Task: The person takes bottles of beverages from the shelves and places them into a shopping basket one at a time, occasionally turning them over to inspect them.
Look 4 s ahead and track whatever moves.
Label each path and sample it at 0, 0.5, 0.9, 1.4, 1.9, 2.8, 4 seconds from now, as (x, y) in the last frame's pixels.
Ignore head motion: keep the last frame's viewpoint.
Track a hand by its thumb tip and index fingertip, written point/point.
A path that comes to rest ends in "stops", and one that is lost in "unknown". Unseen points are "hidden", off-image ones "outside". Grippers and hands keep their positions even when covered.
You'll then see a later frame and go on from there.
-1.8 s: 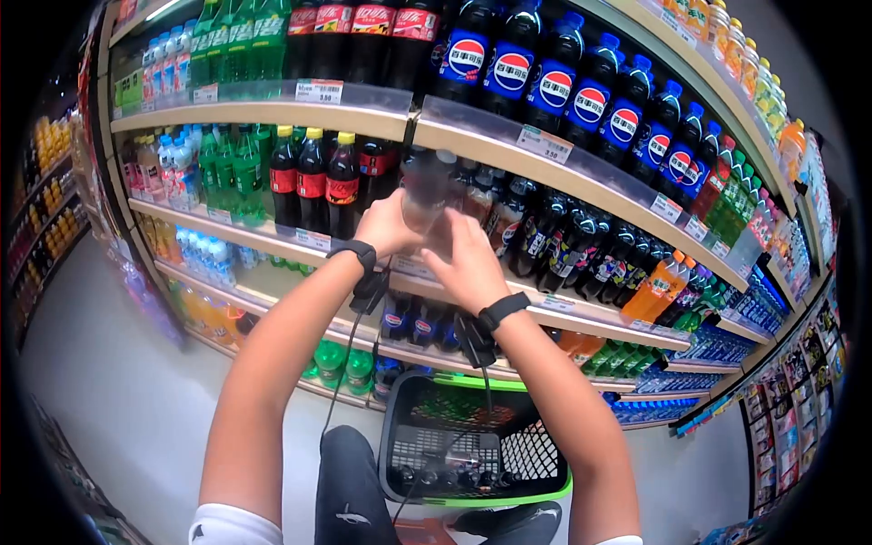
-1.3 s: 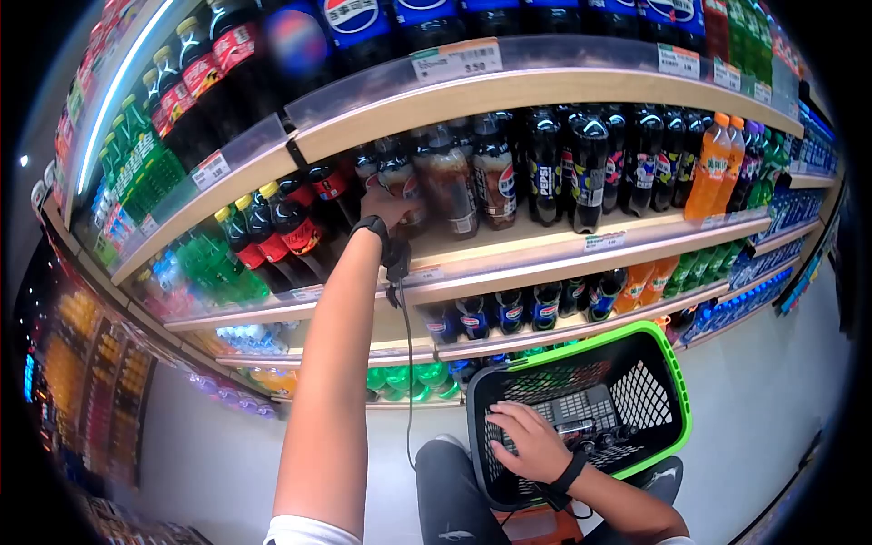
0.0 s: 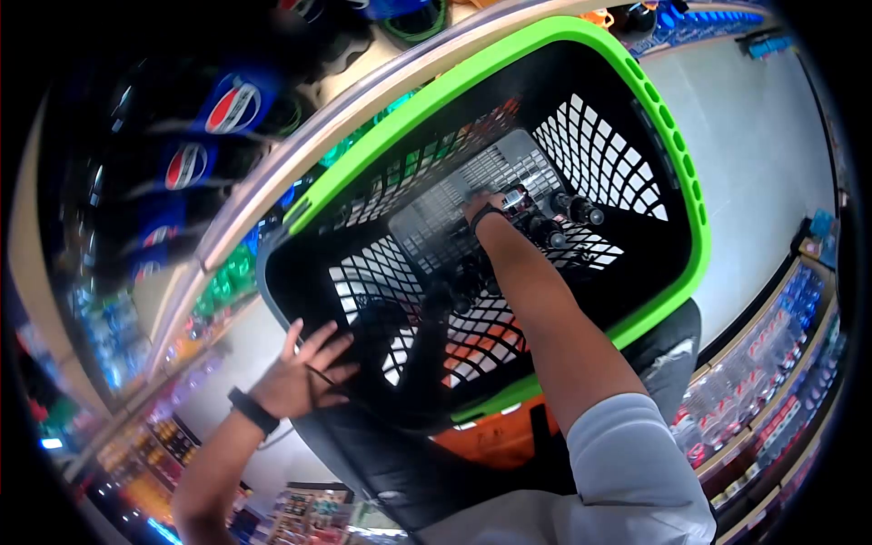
brown-label Pepsi bottle: (507, 202) (460, 217) outside hidden hidden hidden hidden
brown-label Pepsi bottle: hidden hidden hidden hidden hidden (593, 247) outside
left hand: (344, 397)/(351, 366) (344, 395)/(355, 369) (327, 489)/(266, 472) unknown
right hand: (475, 219)/(472, 203) (469, 217)/(461, 209) outside unknown

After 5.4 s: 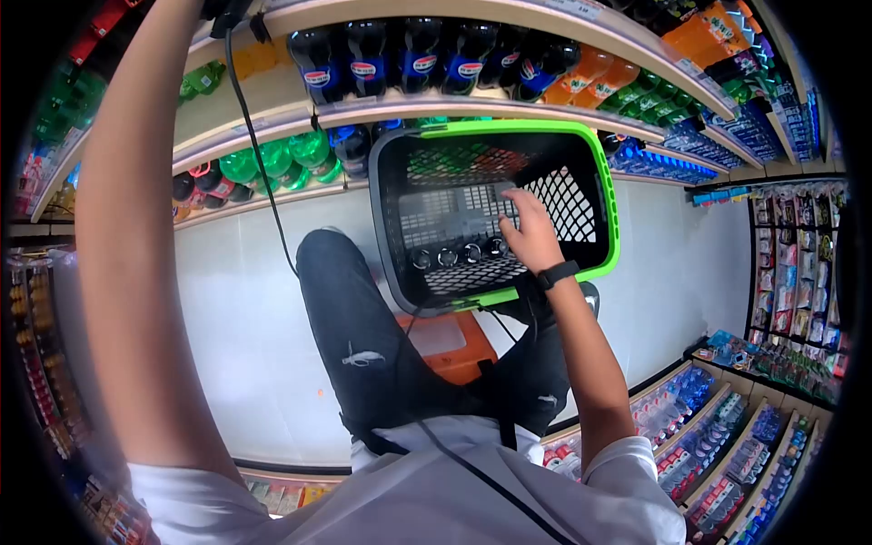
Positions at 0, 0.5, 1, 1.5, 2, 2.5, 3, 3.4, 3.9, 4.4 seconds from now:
black-label Pepsi bottle: (422, 259) (430, 257) (437, 256) (574, 302) (601, 243) outside outside outside stops

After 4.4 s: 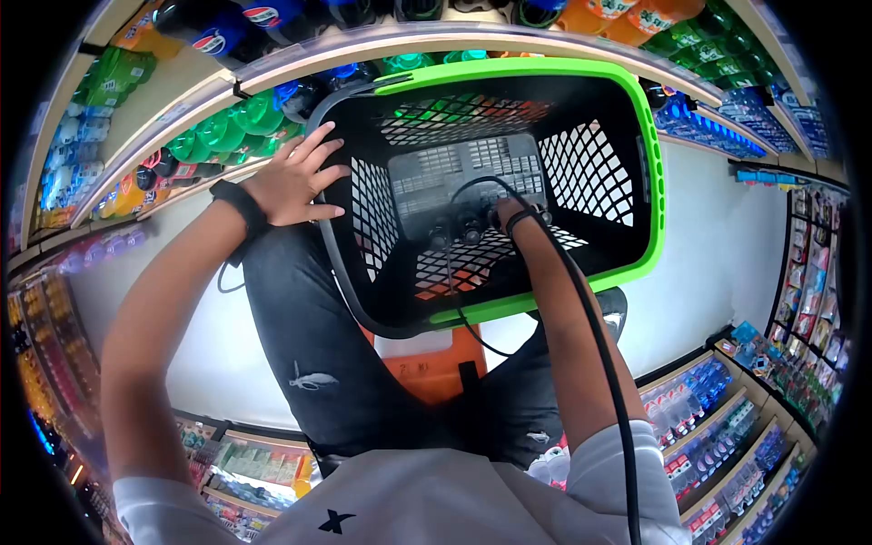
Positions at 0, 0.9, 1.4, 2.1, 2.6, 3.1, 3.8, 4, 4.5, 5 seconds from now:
lime Pepsi bottle with black and yellow label: (532, 218) (532, 218) (532, 218) (532, 218) (532, 218) (524, 205) (700, 277) hidden hidden hidden

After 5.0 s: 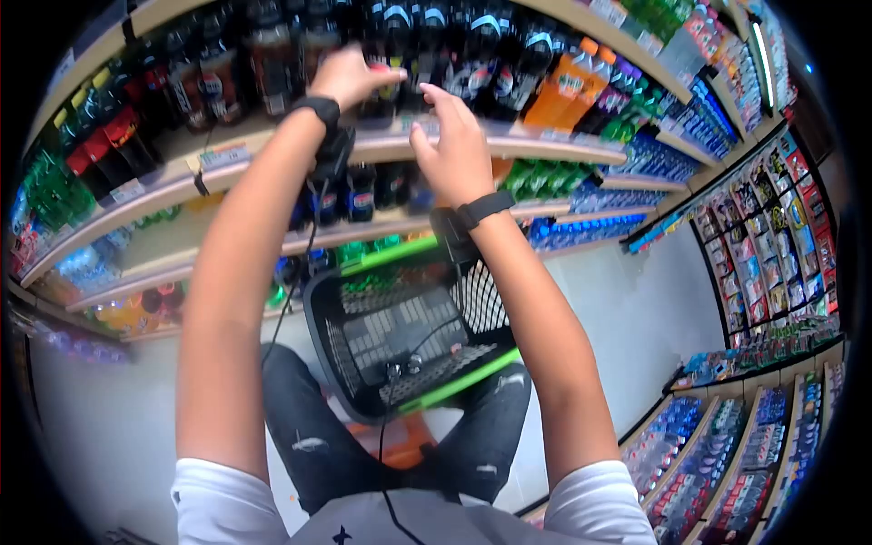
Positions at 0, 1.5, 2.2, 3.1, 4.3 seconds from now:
black-label Pepsi bottle: hidden (455, 304) (317, 59) hidden (341, 52)
black-label Pepsi bottle: (394, 369) (394, 369) (394, 369) (394, 369) (534, 241)
left hand: (393, 76)/(369, 60) (389, 329)/(379, 274) (331, 80)/(299, 50) (316, 165)/(305, 132) (480, 299)/(504, 261)
right hand: (419, 127)/(426, 93) (469, 284)/(476, 273) (300, 21)/(309, 0) (467, 326)/(472, 325) (562, 269)/(568, 262)

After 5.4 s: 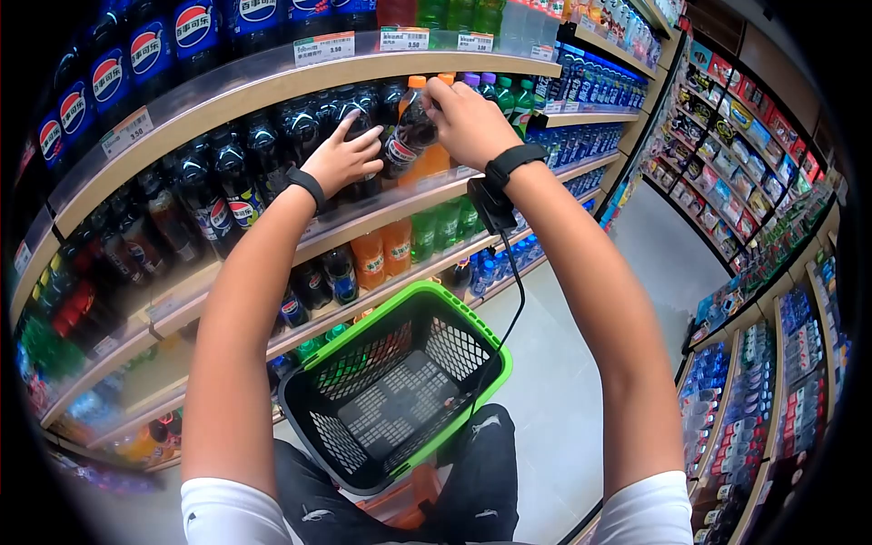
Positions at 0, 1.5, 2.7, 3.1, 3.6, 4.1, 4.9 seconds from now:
black-label Pepsi bottle: (358, 136) (340, 130) hidden (349, 152) stops
black-label Pepsi bottle: (409, 136) (389, 155) (383, 142) stops
left hand: (362, 164)/(374, 158) (356, 172)/(370, 156) (333, 197)/(354, 152) (290, 484)/(273, 458) (338, 528)/(309, 496) (339, 518)/(317, 487) (64, 300)/(48, 257)
right hand: (433, 107)/(434, 99) (396, 109)/(398, 97) (396, 173)/(415, 145) (416, 419)/(421, 409) (401, 436)/(415, 431) stops

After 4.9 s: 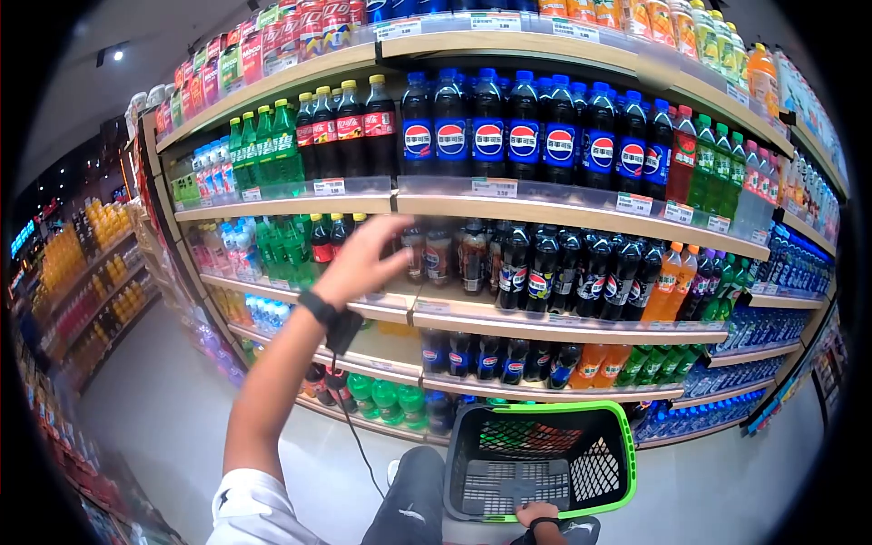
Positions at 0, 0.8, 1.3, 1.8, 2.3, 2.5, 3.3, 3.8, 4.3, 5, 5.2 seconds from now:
large blue-label Pepsi bottle: (417, 132) (408, 119) (406, 192) (528, 486) (491, 472) (485, 481) (486, 486) (486, 486) (486, 486) (486, 486) hidden
large blue-label Pepsi bottle: (451, 131) (451, 131) (451, 131) (451, 131) (451, 131) (451, 131) (451, 131) (451, 131) (492, 269) (536, 506) (529, 486)
left hand: (407, 252)/(407, 218) (426, 114)/(401, 102) (430, 200)/(408, 165) (522, 495)/(531, 464) (439, 463)/(459, 443) (443, 466)/(462, 445) (452, 457)/(462, 439) (454, 153)/(425, 124) unknown
right hand: (517, 504)/(525, 508) (520, 503)/(529, 508) (519, 504)/(527, 508) (523, 480)/(537, 465) (492, 475)/(502, 466) (487, 481)/(498, 475) (485, 481)/(489, 477) (507, 514)/(506, 511) unknown

